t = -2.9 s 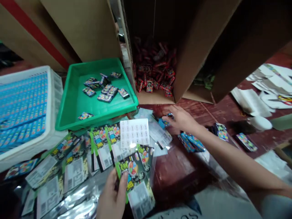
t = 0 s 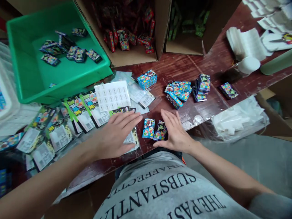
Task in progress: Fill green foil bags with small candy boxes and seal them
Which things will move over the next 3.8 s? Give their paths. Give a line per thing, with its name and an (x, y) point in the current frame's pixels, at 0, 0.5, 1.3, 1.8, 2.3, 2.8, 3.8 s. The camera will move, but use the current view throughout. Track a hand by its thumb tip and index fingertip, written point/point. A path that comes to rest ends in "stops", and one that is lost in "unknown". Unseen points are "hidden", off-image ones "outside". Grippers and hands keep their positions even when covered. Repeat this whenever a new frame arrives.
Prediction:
green foil bag: (126, 131) (124, 124) (153, 128) (157, 128) (157, 130) (152, 129) (151, 114)
blue candy box: (149, 128) (153, 129) (172, 127) (171, 124) (168, 129) hidden hidden
black candy box: (160, 131) (163, 130) (183, 127) (180, 125) (175, 129) hidden hidden
left hand: (133, 140)/(143, 120) (152, 139)/(153, 110) (149, 139)/(154, 118) (152, 141)/(156, 117) (155, 140)/(157, 119) (150, 144)/(153, 118) unknown
right hand: (153, 147)/(160, 112) (157, 142)/(158, 113) (177, 139)/(174, 117) (173, 136)/(173, 117) (176, 143)/(173, 119) (172, 137)/(168, 122) (204, 68)/(202, 57)

